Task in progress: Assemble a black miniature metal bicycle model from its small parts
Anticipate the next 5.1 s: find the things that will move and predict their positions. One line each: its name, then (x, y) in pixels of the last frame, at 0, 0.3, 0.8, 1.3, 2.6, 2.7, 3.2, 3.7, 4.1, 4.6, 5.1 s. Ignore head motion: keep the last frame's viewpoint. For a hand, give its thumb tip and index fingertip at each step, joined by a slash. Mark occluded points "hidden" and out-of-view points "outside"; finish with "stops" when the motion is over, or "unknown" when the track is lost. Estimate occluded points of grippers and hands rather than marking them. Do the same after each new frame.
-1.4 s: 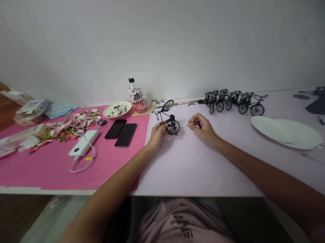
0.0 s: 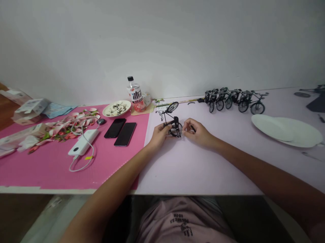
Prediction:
left hand: (173, 125)/(174, 123) (174, 126)/(175, 123) (178, 129)/(176, 124) (183, 136)/(177, 123) (182, 133)/(176, 123) stops
right hand: (183, 132)/(186, 130) (183, 132)/(186, 130) (182, 131)/(186, 129) (181, 131)/(185, 129) (182, 132)/(178, 132) (182, 132)/(178, 132) (182, 132)/(181, 131) (187, 129)/(186, 131) (186, 133)/(184, 136) stops

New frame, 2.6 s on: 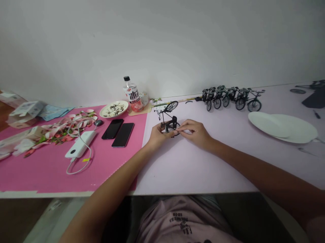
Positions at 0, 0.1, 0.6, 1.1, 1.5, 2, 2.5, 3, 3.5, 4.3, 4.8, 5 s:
right hand: (180, 131)/(176, 131) (180, 131)/(176, 131) (180, 131)/(179, 130) (185, 128)/(184, 130) (184, 132)/(182, 135) (184, 132)/(183, 136) (183, 133)/(183, 135) (183, 132)/(184, 134) (181, 127)/(181, 130) stops

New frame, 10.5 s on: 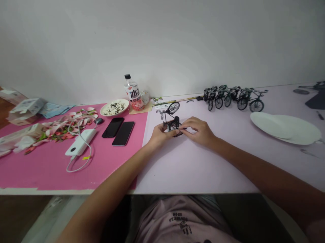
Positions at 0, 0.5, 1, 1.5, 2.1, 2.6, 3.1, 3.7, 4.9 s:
left hand: (181, 131)/(177, 122) (181, 133)/(177, 124) (179, 132)/(175, 121) (177, 130)/(172, 118) stops
right hand: (181, 129)/(179, 129) (182, 131)/(177, 133) (184, 127)/(179, 127) (182, 131)/(179, 130) (182, 134)/(180, 135) (183, 136)/(181, 136) (184, 135)/(182, 136) (181, 133)/(181, 134) (180, 127)/(180, 128)

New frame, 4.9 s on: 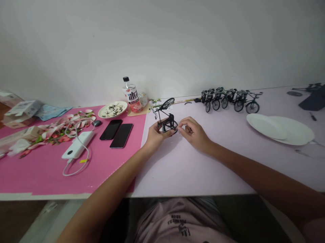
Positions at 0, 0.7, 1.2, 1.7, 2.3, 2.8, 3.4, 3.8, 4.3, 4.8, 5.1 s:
right hand: (178, 129)/(179, 130) (178, 130)/(178, 131) (177, 130)/(178, 132) (178, 130)/(178, 130) (178, 130)/(178, 130) (177, 132)/(179, 129) (176, 133)/(182, 122) (181, 123)/(187, 121) (188, 125)/(181, 117) (189, 126)/(182, 117) (191, 128)/(181, 123)

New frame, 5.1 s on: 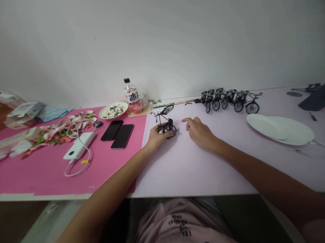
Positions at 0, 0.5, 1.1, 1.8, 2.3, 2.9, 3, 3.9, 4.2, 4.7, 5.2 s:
small dark screwdriver: hidden (184, 121) (186, 126) (184, 128) (184, 128) (181, 130) stops
right hand: (192, 129)/(181, 124) (187, 125)/(178, 121) (182, 127)/(180, 128) (181, 129)/(179, 129) (180, 130)/(179, 130) (180, 130)/(176, 131) (181, 130)/(175, 131) (182, 130)/(175, 131) (180, 131)/(178, 131) (179, 131)/(179, 129) (180, 130)/(182, 131)

